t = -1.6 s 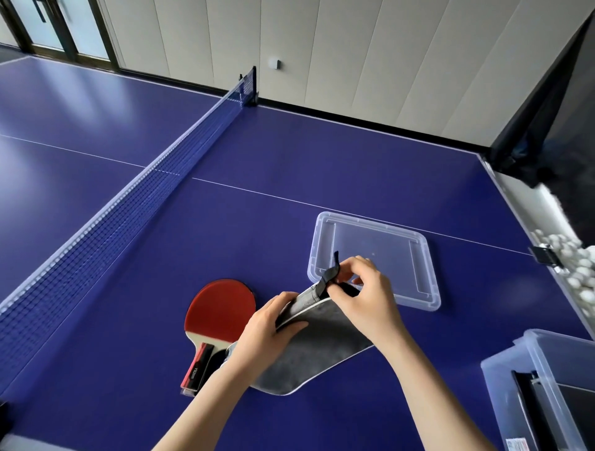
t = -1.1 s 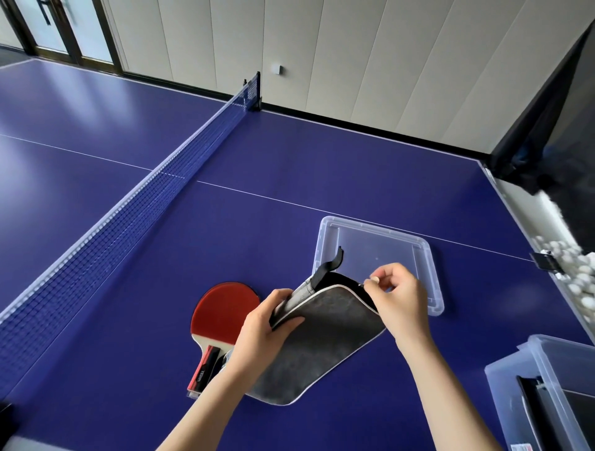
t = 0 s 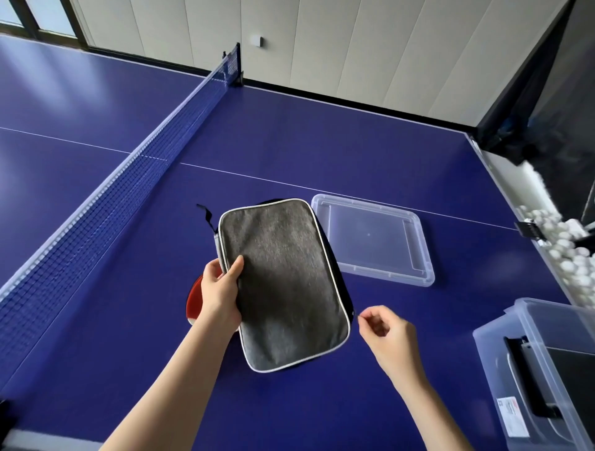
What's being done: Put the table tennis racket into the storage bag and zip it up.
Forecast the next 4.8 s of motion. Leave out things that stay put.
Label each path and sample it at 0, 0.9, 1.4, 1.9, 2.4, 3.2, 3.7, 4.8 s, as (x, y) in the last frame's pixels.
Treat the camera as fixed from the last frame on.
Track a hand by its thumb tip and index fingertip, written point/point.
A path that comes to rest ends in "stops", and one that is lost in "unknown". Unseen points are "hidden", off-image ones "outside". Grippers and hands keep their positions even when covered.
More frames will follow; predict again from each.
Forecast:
gray zippered racket bag: (284, 284) (290, 285) (300, 294) (356, 339) (381, 339) (353, 361) (351, 359) (351, 357)
left hand: (242, 255)/(236, 258) (253, 285)/(243, 300) (266, 280)/(256, 286) (321, 305)/(318, 305) (395, 329)/(373, 306) (279, 339)/(273, 323) (337, 382)/(311, 332) (253, 307)/(241, 288)
right hand: (360, 322)/(361, 320) (320, 364)/(322, 363) (377, 346)/(382, 351) (400, 340)/(385, 333) (396, 335)/(388, 335) (438, 371)/(429, 366) (372, 379)/(377, 344) (328, 330)/(342, 312)

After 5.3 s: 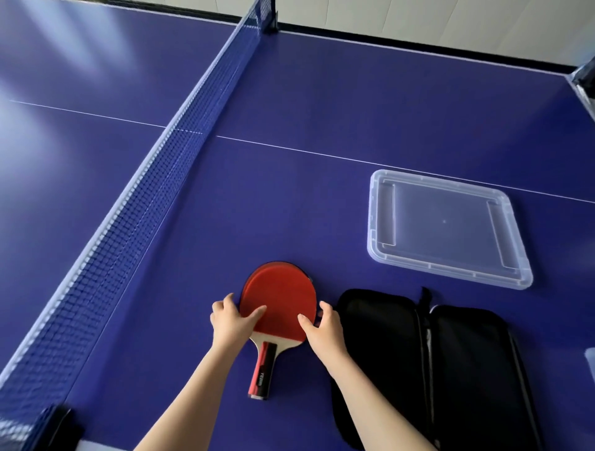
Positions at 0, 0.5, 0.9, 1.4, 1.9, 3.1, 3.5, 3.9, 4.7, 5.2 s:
gray zippered racket bag: (432, 377) (432, 377) (432, 377) (432, 377) (432, 377) (432, 377) (411, 371) (483, 393) (489, 389) (485, 388)
stacked red table tennis rackets: (276, 314) (277, 313) (294, 308) (445, 357) (519, 384) (542, 391) (554, 399) (554, 399) hidden hidden
left hand: (263, 304)/(231, 292) (266, 304)/(239, 295) (283, 298)/(254, 287) (419, 343)/(378, 326) (482, 369)/(433, 350) (457, 358)/(423, 346) (341, 379)/(325, 372) (434, 421)/(438, 396) (457, 372)/(421, 355) (476, 368)/(441, 358)
right hand: (299, 314)/(319, 301) (298, 312)/(314, 308) (318, 306)/(330, 300) (460, 352)/(465, 344) (519, 374)/(526, 362) (518, 374)/(525, 367) (529, 398)/(537, 386) (476, 371)/(471, 369) (532, 388)/(535, 383) (527, 387)/(520, 369)

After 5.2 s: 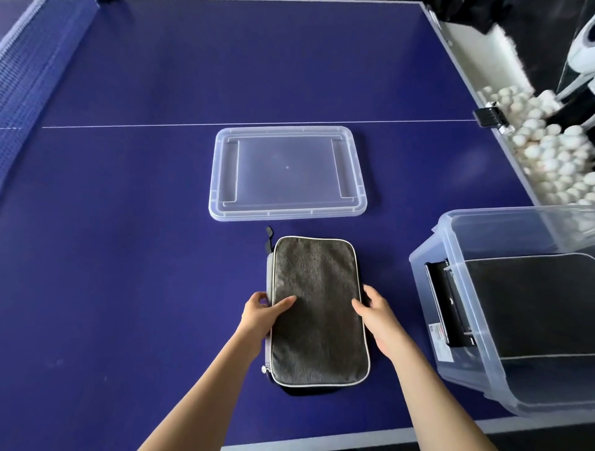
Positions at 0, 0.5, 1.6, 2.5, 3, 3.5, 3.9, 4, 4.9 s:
gray zippered racket bag: (318, 312) (318, 312) (236, 246) (227, 256) (240, 278) (258, 298) (253, 311) (250, 316) (222, 335)
left hand: (294, 296)/(276, 296) (299, 298)/(278, 274) (221, 246)/(192, 266) (202, 251)/(178, 256) (210, 272)/(199, 266) (220, 284)/(220, 257) (221, 299)/(220, 258) (219, 307)/(221, 261) (217, 314)/(238, 247)
right hand: (351, 301)/(352, 286) (349, 294)/(347, 279) (274, 322)/(277, 330) (311, 304)/(316, 311) (340, 286)/(342, 290) (337, 264)/(339, 266) (340, 261)/(337, 264) (340, 256)/(338, 261) (314, 239)/(313, 240)

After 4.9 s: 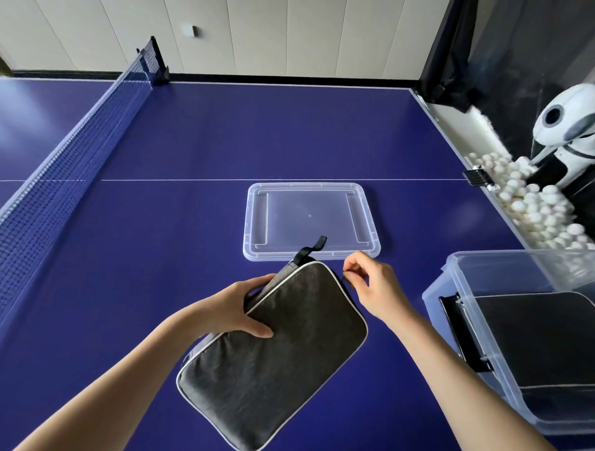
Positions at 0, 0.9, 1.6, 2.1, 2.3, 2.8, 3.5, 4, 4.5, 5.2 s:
gray zippered racket bag: (276, 352) (279, 346) (270, 316) (319, 337) (349, 343) (552, 399) outside outside outside outside
left hand: (272, 333)/(288, 277) (278, 330)/(279, 282) (247, 304)/(244, 272) (283, 318)/(288, 285) (308, 319)/(315, 282) (492, 360)/(482, 307) outside outside/(559, 286) outside/(583, 289) (561, 341)/(519, 310)
right hand: (349, 271)/(348, 272) (319, 270)/(321, 251) (299, 303)/(311, 286) (348, 326)/(362, 304) (381, 337)/(396, 312) outside outside outside outside outside

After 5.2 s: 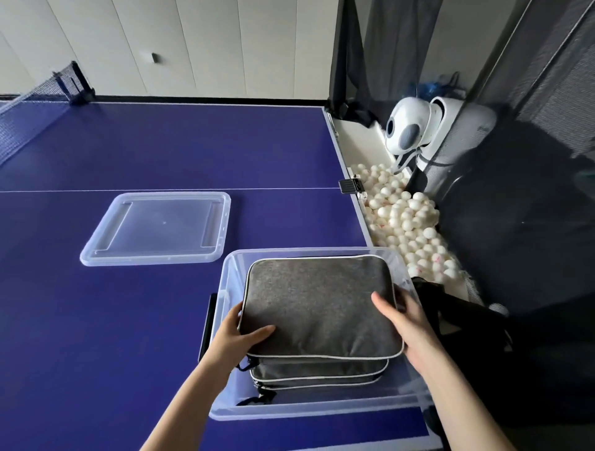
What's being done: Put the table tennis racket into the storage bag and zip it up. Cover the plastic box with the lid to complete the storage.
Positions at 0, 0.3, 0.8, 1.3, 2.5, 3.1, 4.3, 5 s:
gray zippered racket bag: (321, 307) (318, 322) (316, 331) (318, 327) (317, 314) stops
clear plastic box lid: (161, 226) (161, 226) (161, 226) (161, 226) (161, 226) (161, 226) (162, 216) (164, 200)
left hand: (274, 330)/(260, 302) (284, 350)/(260, 322) (284, 358)/(259, 332) (282, 351)/(251, 308) (111, 265)/(85, 240) (97, 236)/(81, 224) (110, 229)/(94, 223) (95, 212)/(76, 204)
right hand: (369, 296)/(373, 286) (351, 323)/(367, 302) (352, 332)/(372, 307) (353, 332)/(382, 299) (205, 240)/(222, 211) (204, 224)/(227, 210) (209, 220)/(231, 208) (227, 205)/(253, 192)

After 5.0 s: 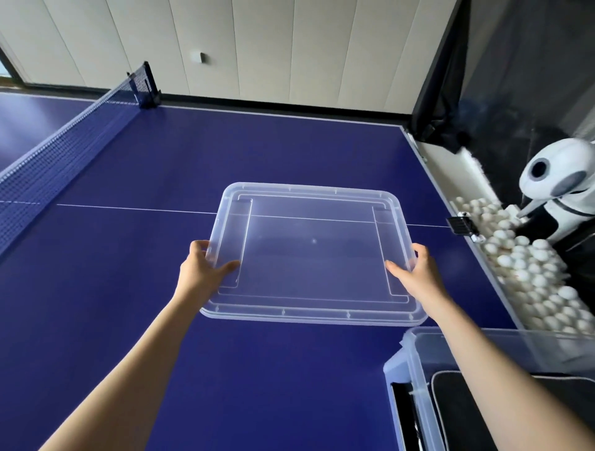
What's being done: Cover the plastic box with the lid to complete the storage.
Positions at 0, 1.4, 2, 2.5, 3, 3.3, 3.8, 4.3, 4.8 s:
clear plastic box lid: (313, 251) (579, 445) outside outside (553, 446) (557, 448) outside stops
left hand: (237, 262)/(212, 248) outside/(429, 433) outside/(418, 438) outside/(423, 441) outside/(423, 444) outside outside outside (464, 450)/outside
right hand: (386, 261)/(411, 245) outside outside outside outside outside outside outside outside

